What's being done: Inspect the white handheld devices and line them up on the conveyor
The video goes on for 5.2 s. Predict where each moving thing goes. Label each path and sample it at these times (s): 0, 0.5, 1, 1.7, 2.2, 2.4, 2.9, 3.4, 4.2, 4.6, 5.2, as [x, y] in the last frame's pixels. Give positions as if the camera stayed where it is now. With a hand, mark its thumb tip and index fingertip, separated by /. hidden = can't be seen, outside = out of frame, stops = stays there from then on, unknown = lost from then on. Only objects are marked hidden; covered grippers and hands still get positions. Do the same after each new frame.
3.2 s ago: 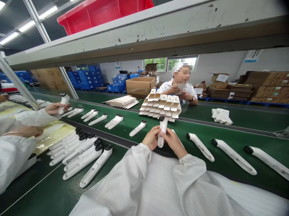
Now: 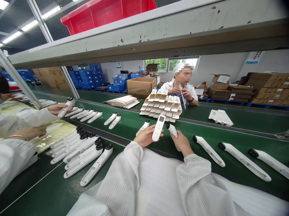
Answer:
white handheld thermometer: [173, 134] [188, 142] stops
white handheld thermometer: [158, 128] [167, 129] [172, 132] [217, 147] [265, 162] stops
white handheld thermometer: [143, 128] [143, 128] [154, 129] [165, 128] [167, 133] [168, 133] [172, 135] [198, 146] stops
white handheld thermometer: [115, 121] [115, 121] [115, 121] [115, 121] [115, 121] [139, 124] [153, 127] [163, 131] [175, 135] stops
white handheld thermometer: [110, 119] [110, 119] [110, 119] [110, 119] [110, 119] [110, 119] [110, 119] [110, 119] [152, 127] [156, 126] [161, 132]
left hand: [156, 128]/[160, 125] [167, 133]/[164, 127] [152, 134]/[152, 129] [163, 135]/[164, 125] [152, 127]/[151, 123] [142, 130]/[139, 123] [153, 129]/[155, 126] [165, 137]/[164, 127] [148, 131]/[149, 127] [153, 132]/[158, 126] [160, 125]/[167, 128]
right hand: [171, 134]/[172, 134] [167, 127]/[165, 126] [173, 125]/[167, 126] [171, 128]/[169, 125] [170, 126]/[164, 126] [169, 127]/[163, 127] [168, 134]/[169, 134] [167, 130]/[168, 126] [175, 126]/[167, 126] [175, 124]/[167, 124] [177, 135]/[176, 132]

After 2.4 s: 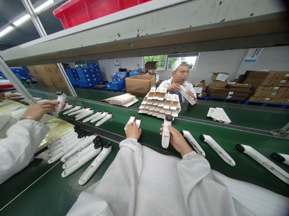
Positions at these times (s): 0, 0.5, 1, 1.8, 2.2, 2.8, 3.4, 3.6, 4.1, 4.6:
white handheld thermometer: [166, 131] [170, 133] [197, 144] stops
white handheld thermometer: [138, 123] [152, 126] [161, 129] [173, 133] [174, 133] [174, 132] [191, 142] stops
white handheld thermometer: [130, 122] [130, 122] [130, 122] [150, 125] [154, 124] [160, 131] [162, 128] [164, 129] [169, 135] hidden
white handheld thermometer: hidden [110, 121] [110, 121] [110, 121] [110, 121] [110, 121] [110, 121] [110, 121] [148, 126] [157, 127]
left hand: [140, 129]/[138, 122] [151, 127]/[153, 125] [163, 135]/[163, 126] [147, 129]/[147, 126] [152, 130]/[156, 125] [158, 124]/[166, 126] [164, 126]/[163, 124] [162, 128]/[161, 125] [149, 130]/[148, 124] [156, 126]/[157, 121]
right hand: [168, 125]/[162, 125] [167, 132]/[168, 133] [165, 128]/[167, 124] [174, 124]/[166, 124] [174, 123]/[165, 123] [176, 133]/[174, 131] [166, 125]/[163, 125] [165, 127]/[163, 126] [166, 129]/[166, 133] [165, 128]/[165, 125]

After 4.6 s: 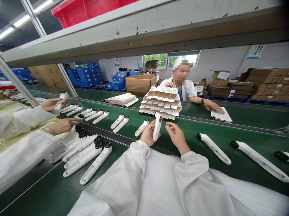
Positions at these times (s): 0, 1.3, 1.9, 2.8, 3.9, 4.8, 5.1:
white handheld thermometer: [157, 127] hidden [259, 160] stops
white handheld thermometer: [142, 127] [160, 128] [163, 132] [270, 161] stops
white handheld thermometer: [121, 124] [121, 124] [143, 126] [163, 130] hidden [262, 160] [262, 160]
white handheld thermometer: [117, 121] [117, 121] [117, 121] [117, 121] [162, 128] [169, 130] [179, 135]
white handheld thermometer: hidden [113, 121] [113, 121] [113, 121] [113, 121] [154, 128] [160, 127]
left hand: [156, 125]/[158, 120] [160, 126]/[161, 126] [144, 133]/[144, 125] [159, 127]/[159, 124] [161, 126]/[161, 125] [151, 125]/[156, 125] [160, 126]/[161, 125]
right hand: [166, 127]/[165, 124] [166, 129]/[166, 126] [165, 127]/[163, 130] [161, 130]/[160, 128] [162, 128]/[161, 126] [168, 134]/[168, 133] [164, 128]/[164, 126]

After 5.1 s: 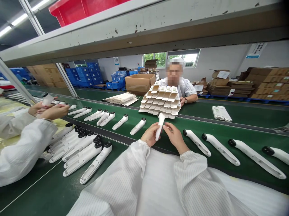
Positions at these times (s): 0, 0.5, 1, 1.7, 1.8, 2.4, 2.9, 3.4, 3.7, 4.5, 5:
white handheld thermometer: [179, 134] [206, 145] [206, 145] [206, 145] [206, 145] [206, 145] [206, 145] [206, 145] [206, 145] [206, 145] hidden
white handheld thermometer: [159, 127] [164, 131] [172, 130] [191, 143] [191, 143] [191, 143] [191, 143] [191, 143] [191, 143] [191, 143] hidden
white handheld thermometer: [138, 126] [147, 125] [158, 128] [157, 159] [156, 160] [154, 162] [154, 163] [157, 162] [159, 165] [161, 173] [162, 175]
white handheld thermometer: [120, 122] [120, 122] [120, 122] [120, 122] [120, 122] hidden hidden hidden hidden [138, 163] [132, 171]
left hand: [160, 125]/[160, 124] [145, 131]/[146, 125] [157, 124]/[161, 125] [132, 119]/[132, 118] [130, 120]/[130, 118] [120, 122]/[121, 121] [130, 131]/[130, 126] [131, 135]/[132, 129] [133, 136]/[130, 133] [139, 140]/[137, 136] [126, 161]/[136, 149]
right hand: [164, 128]/[164, 125] [165, 125]/[164, 129] [170, 129]/[170, 126] [157, 157]/[151, 154] [157, 160]/[150, 158] [153, 161]/[148, 159] [152, 161]/[149, 160] [152, 160]/[145, 147] [152, 155]/[150, 148] [156, 151]/[156, 145] [161, 156]/[160, 154]

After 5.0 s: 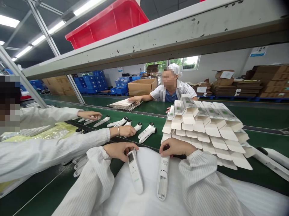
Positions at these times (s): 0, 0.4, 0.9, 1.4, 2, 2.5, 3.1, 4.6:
white handheld thermometer: [163, 176] [170, 185] stops
white handheld thermometer: [135, 172] [153, 179] [157, 181] stops
white handheld thermometer: [148, 134] [148, 134] [161, 132] [172, 127] [177, 133] [187, 140] stops
white handheld thermometer: [145, 131] [145, 131] [145, 131] [164, 131] [158, 130] [162, 129] [173, 131] [245, 151]
white handheld thermometer: hidden [130, 128] [130, 128] [130, 128] [130, 128] [151, 128] [157, 129] [219, 147]
white handheld thermometer: hidden [125, 126] [125, 126] [125, 126] [125, 126] [125, 126] [125, 126] [162, 131]
white handheld thermometer: hidden hidden [111, 122] [111, 122] [111, 122] [111, 122] [111, 122] [141, 127]
left hand: [129, 163]/[138, 151] [155, 155]/[142, 158] [162, 137]/[159, 138] [165, 134]/[164, 130] [159, 126]/[164, 128] [157, 132]/[156, 127] [159, 126]/[162, 127] [142, 133]/[142, 127]
right hand: [161, 157]/[161, 156] [161, 151]/[161, 150] [167, 139]/[165, 139] [173, 121]/[167, 121] [177, 133]/[178, 132] [166, 128]/[163, 128] [172, 132]/[172, 129] [165, 127]/[162, 129]

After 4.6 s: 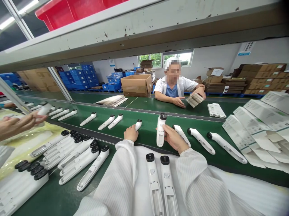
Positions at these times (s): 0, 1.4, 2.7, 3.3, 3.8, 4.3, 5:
white handheld thermometer: [154, 183] [149, 139] [161, 134] [171, 137] [186, 141] stops
white handheld thermometer: [161, 130] [215, 145] stops
white handheld thermometer: [137, 125] [169, 132] [192, 140] stops
white handheld thermometer: [116, 121] [116, 121] [146, 123] [156, 128] [162, 131] stops
white handheld thermometer: [107, 122] [107, 122] [107, 122] [107, 122] [148, 127] [151, 130] [150, 130]
left hand: [137, 131]/[137, 125] [148, 125]/[150, 126] [144, 129]/[145, 125] [156, 125]/[159, 127] [147, 134]/[148, 127] [149, 129]/[152, 126] [149, 123]/[154, 126]

